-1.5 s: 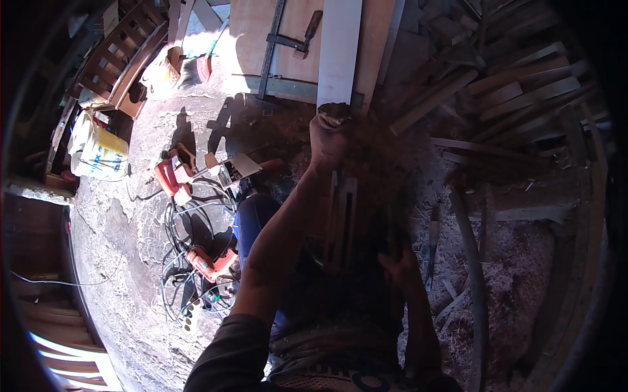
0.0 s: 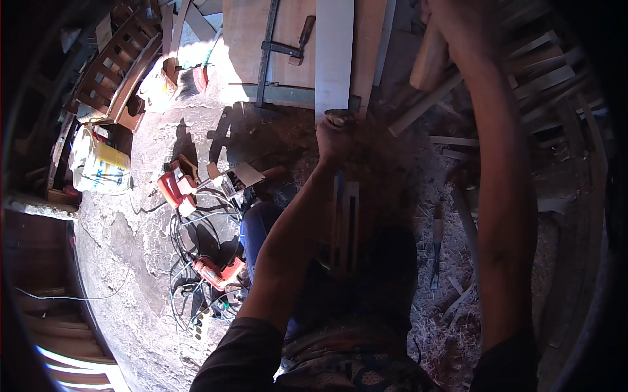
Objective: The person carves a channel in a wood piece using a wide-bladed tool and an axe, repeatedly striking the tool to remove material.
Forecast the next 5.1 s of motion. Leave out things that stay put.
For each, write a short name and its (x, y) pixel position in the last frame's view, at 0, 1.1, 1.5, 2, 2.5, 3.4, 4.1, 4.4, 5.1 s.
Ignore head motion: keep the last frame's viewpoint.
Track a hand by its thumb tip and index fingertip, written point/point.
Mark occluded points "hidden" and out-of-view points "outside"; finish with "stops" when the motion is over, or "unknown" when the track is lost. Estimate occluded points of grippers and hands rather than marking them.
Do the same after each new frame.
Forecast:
wide chisel with a battered handle: (339, 121) (349, 135) (340, 122) (326, 128) (332, 123) (340, 127) (327, 129) (338, 137) (360, 121)
short axe with a wooden handle: (434, 39) (417, 226) (417, 229) (407, 235) (417, 107) (379, 94) (391, 208) (410, 239) (409, 242)
left hand: (353, 122)/(350, 127) (359, 127)/(358, 129) (361, 119)/(360, 125) (345, 123)/(344, 131) (347, 122)/(343, 126) (352, 125)/(345, 127) (342, 127)/(338, 128) (350, 126)/(347, 126) (387, 131)/(381, 133)
right hand: outside/(424, 2) (398, 235)/(407, 212) (401, 243)/(409, 221) (392, 250)/(400, 228) (398, 127)/(404, 97) (384, 109)/(382, 93) (383, 218)/(395, 190) (396, 247)/(406, 227) (396, 251)/(405, 232)

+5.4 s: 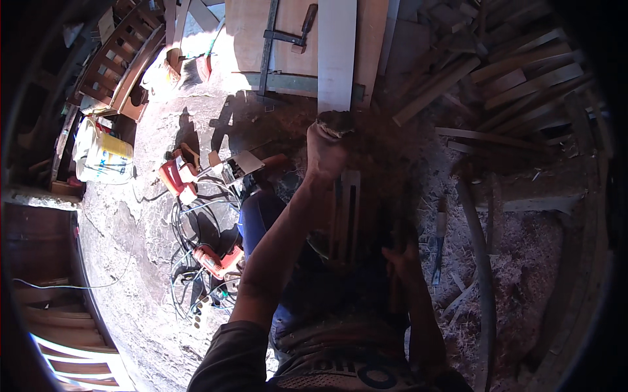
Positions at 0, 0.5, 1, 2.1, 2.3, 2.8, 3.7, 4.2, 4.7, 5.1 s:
wide chisel with a battered handle: (336, 125) (336, 130) (344, 134) (344, 131) (342, 131) (340, 127) (334, 141) (343, 130) (342, 117) (333, 127)
short axe with a wooden handle: (399, 240) (398, 243) (380, 133) (368, 134) (403, 74) (407, 204) (409, 250) (407, 242) (404, 248) (401, 243)
right hand: (385, 250)/(395, 231) (382, 254)/(394, 233) (389, 134)/(390, 95) (392, 91)/(399, 71) (397, 98)/(397, 71) (394, 220)/(404, 191) (393, 268)/(406, 245) (389, 259)/(400, 238) (390, 263)/(399, 242) (386, 258)/(396, 237)

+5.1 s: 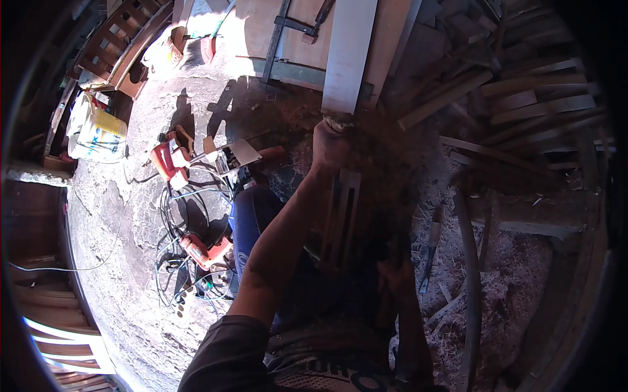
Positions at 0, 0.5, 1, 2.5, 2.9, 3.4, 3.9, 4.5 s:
wide chisel with a battered handle: (338, 125) (347, 123) (352, 124) (346, 151) (321, 209) (294, 162) (266, 191) (266, 191)
short axe with a wooden handle: (394, 251) (398, 81) (397, 76) (415, 178) (401, 223) (398, 247) (397, 248) (402, 234)
wood piece with carved slots: (341, 219) (341, 219) (341, 219) (341, 219) (341, 219) (341, 219) (340, 216) (341, 202)
left hand: (361, 124)/(361, 125) (363, 120)/(356, 120) (367, 126)/(359, 125) (380, 147)/(378, 145) (341, 216)/(344, 201) (311, 178)/(307, 161) (356, 244)/(328, 216) (352, 217)/(330, 196)
right hand: (379, 264)/(390, 243) (396, 112)/(399, 92) (393, 102)/(396, 88) (394, 194)/(403, 164) (396, 239)/(410, 217) (384, 261)/(397, 249) (383, 265)/(395, 251) (393, 252)/(405, 237)

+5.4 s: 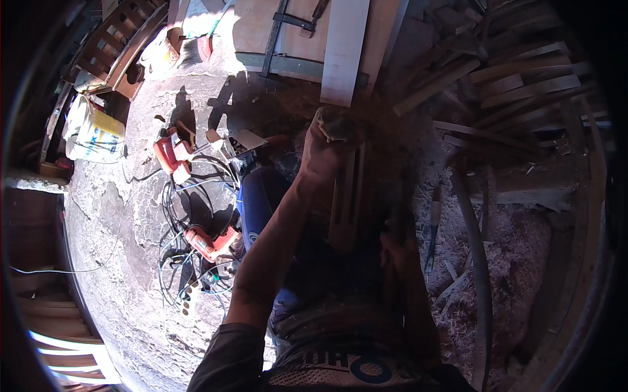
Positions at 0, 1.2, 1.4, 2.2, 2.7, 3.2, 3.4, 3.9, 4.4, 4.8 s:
wide chisel with a battered handle: (338, 127) (349, 143) (347, 144) (346, 152) (347, 154) (348, 157) (343, 142) (351, 159) (348, 149) (350, 134)
short axe with a wooden handle: (396, 225) (409, 222) (419, 220) (409, 209) (380, 195) (382, 173) (397, 167) (392, 171) (378, 165) (485, 40)
left hand: (361, 133)/(359, 128) (371, 142)/(371, 139) (370, 144)/(371, 140) (369, 152)/(370, 145) (368, 161)/(369, 146) (373, 144)/(371, 135) (369, 142)/(369, 135) (373, 147)/(373, 142) (369, 146)/(368, 141) (369, 135)/(367, 131)
right hand: (383, 236)/(390, 221) (391, 234)/(402, 210) (397, 232)/(409, 205) (395, 228)/(412, 187) (391, 211)/(391, 165) (399, 175)/(395, 132) (405, 185)/(404, 138) (399, 188)/(397, 157) (399, 163)/(401, 132) (437, 53)/(455, 25)

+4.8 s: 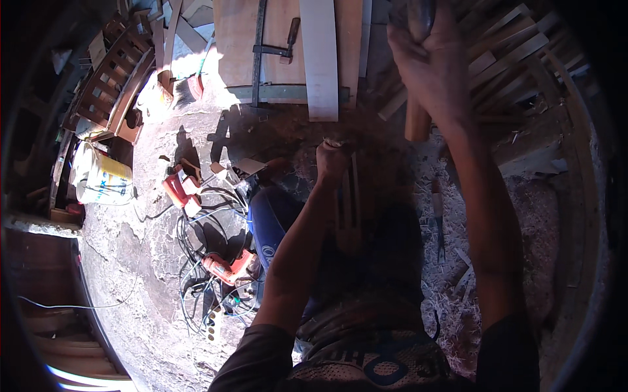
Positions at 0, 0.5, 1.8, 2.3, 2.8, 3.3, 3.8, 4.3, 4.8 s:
wide chisel with a battered handle: (336, 146) (330, 143) (330, 142) (331, 145) (333, 144) (334, 144) (335, 147) (331, 140) (328, 135)
short axe with a wooden handle: (420, 29) (377, 43) (406, 198) (398, 199) (363, 168) (410, 42) (432, 44) (407, 52) (370, 90)
right hand: (382, 55)/(392, 26) (376, 73)/(378, 52) (395, 214)/(398, 193) (387, 214)/(393, 185) (379, 168)/(373, 127) (377, 74)/(383, 46) (387, 53)/(392, 25) (387, 76)/(388, 45) (379, 111)/(372, 82)

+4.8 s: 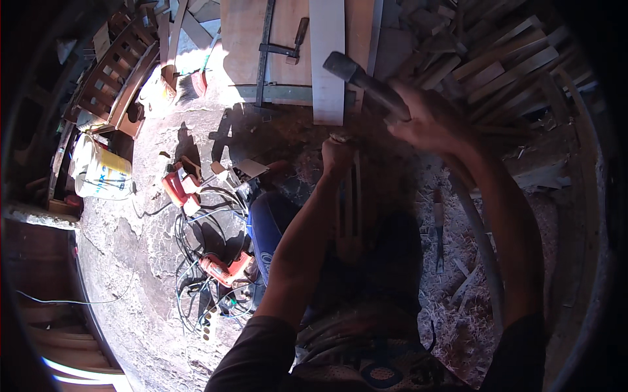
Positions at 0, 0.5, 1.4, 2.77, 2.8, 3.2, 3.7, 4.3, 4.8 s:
wide chisel with a battered handle: (341, 140) (345, 145) (340, 145) (341, 137) (339, 135) (348, 154) (341, 148) (342, 144) (346, 136)
short axe with a wooden handle: (390, 100) (387, 118) (410, 202) (389, 141) (395, 121) (381, 154) (367, 150) (372, 145) (372, 106)
left hand: (359, 143)/(357, 143) (361, 144)/(358, 144) (367, 148)/(365, 145) (361, 138)/(362, 135) (357, 137)/(358, 134) (369, 144)/(369, 140) (363, 146)/(364, 140) stops
right hand: (397, 122)/(391, 91) (393, 134)/(384, 109) (400, 209)/(404, 193) (394, 155)/(386, 117) (395, 138)/(389, 101) (395, 163)/(386, 138) (388, 135)/(382, 115) (391, 144)/(385, 123) (383, 114)/(383, 99)

